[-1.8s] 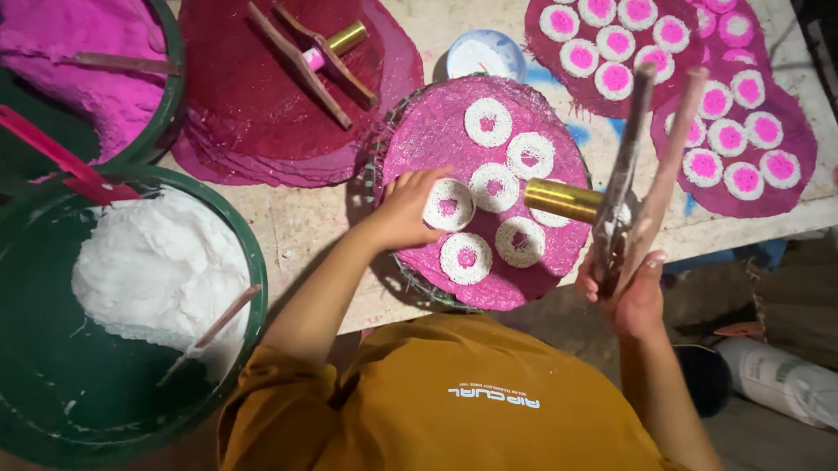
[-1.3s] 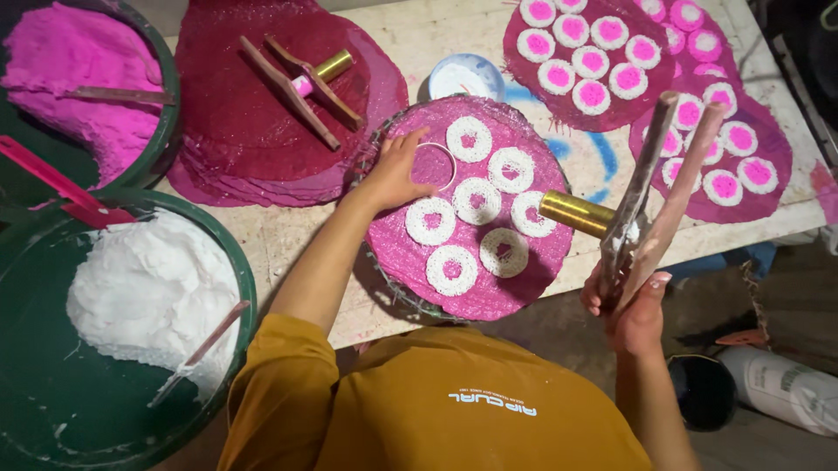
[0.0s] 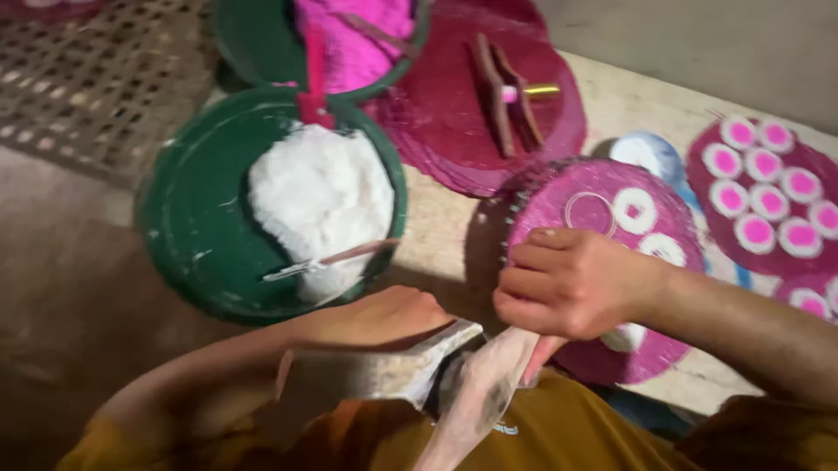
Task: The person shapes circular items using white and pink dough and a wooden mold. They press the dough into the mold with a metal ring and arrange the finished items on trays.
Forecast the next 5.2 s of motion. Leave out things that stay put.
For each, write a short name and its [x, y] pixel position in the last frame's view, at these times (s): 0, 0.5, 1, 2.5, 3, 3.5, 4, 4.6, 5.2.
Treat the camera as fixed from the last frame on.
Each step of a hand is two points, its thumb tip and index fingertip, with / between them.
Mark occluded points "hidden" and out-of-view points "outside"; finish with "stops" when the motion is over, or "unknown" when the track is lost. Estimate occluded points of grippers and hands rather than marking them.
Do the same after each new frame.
wooden press with brass nozzle and white plunger: [452, 373] [286, 328] [192, 247] [275, 227] [284, 228] [245, 227] [241, 207] [217, 196] [283, 173]
wooden spatula with white dough: [334, 259] [334, 259] [334, 259] [324, 210] [312, 221] [302, 199] [292, 208] [315, 185] [335, 264]
left hand: [451, 354]/[478, 324] [250, 327]/[267, 326] [225, 267]/[216, 245] [297, 246]/[275, 200] [307, 242]/[280, 197] [256, 225]/[227, 180] [263, 217]/[240, 185] [247, 191]/[213, 158] [299, 211]/[310, 210]
right hand: [521, 385]/[513, 309] [406, 352]/[411, 327] [349, 246]/[339, 222] [347, 219]/[339, 213] [353, 236]/[328, 219] [383, 212]/[351, 189] [340, 224]/[316, 204] [330, 220]/[320, 197] [360, 210]/[359, 148]

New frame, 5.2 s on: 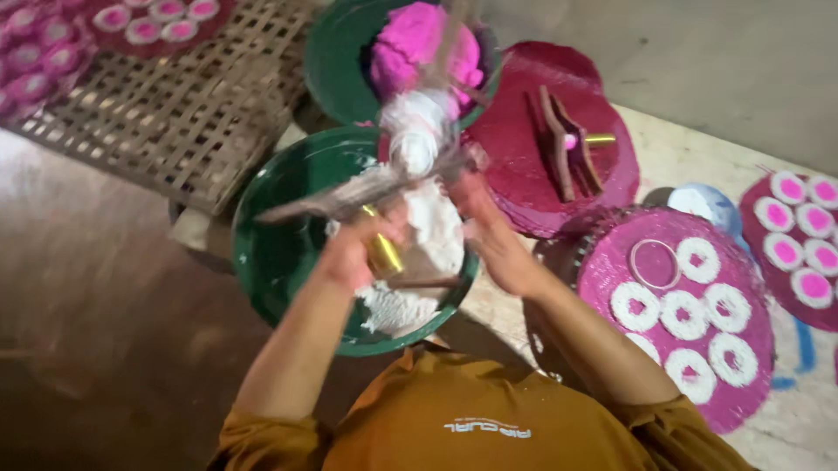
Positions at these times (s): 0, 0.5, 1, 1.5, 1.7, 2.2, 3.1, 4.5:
wooden press with brass nozzle and white plunger: [386, 190] [547, 320] [638, 309] [821, 342] [770, 324] [695, 323] [675, 285] outside
round tray with pink mesh and white dough rings: [673, 314] [673, 314] [673, 314] [643, 310] [667, 310] [664, 290] stops
left hand: [390, 227]/[397, 226] [539, 344]/[554, 306] [648, 326]/[647, 303] [581, 232]/[586, 215] [585, 270]/[574, 234] [679, 207]/[716, 192] [630, 176]/[649, 184] [656, 311]/[658, 240]
right hand: [474, 231]/[469, 170] [671, 362]/[708, 335] [765, 417]/[700, 332] [814, 422]/[798, 360] [833, 412]/[762, 358] [798, 351]/[708, 375] [759, 300]/[725, 353] outside/[809, 406]

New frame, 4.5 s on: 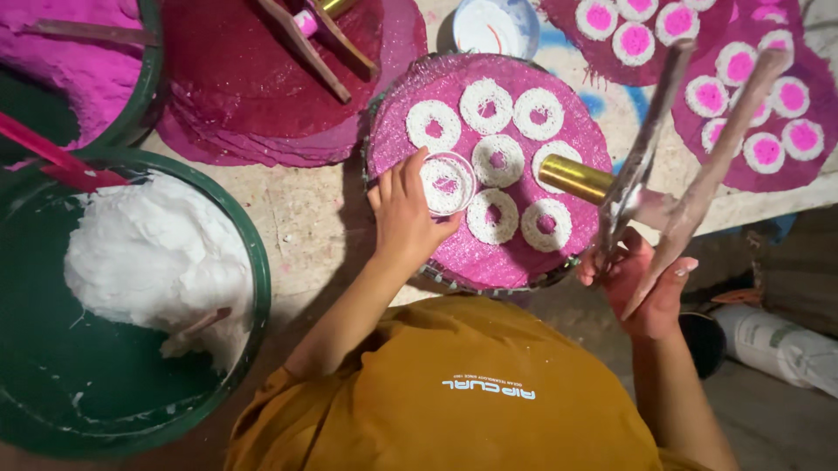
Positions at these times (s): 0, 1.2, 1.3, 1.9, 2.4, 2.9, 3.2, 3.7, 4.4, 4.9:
wooden press with brass nozzle and white plunger: [635, 203] [553, 156] [472, 132] [242, 100] stops
wooden press with brass nozzle and pink plunger: [312, 21] [312, 21] [312, 21] [288, 15] outside [451, 146] [451, 127] [438, 106] [447, 74] [503, 71]
thin metal ring: [444, 183] [422, 251] [394, 271] [312, 275] [283, 264] [298, 260] [306, 259] stops
left hand: [461, 217]/[423, 148] [404, 246]/[387, 239] [380, 246]/[368, 245] [292, 268]/[286, 268] [294, 254]/[284, 242] [261, 30]/[330, 28] [314, 37]/[353, 55] outside/[345, 24] outside outside
right hand: [702, 266]/[608, 246] [599, 219]/[535, 184] [516, 176]/[479, 154] [265, 92]/[284, 47] [314, 24]/[328, 19] [511, 149]/[494, 206] [506, 137]/[513, 180] [497, 120]/[491, 158] [488, 88]/[495, 125] [550, 79]/[547, 121]

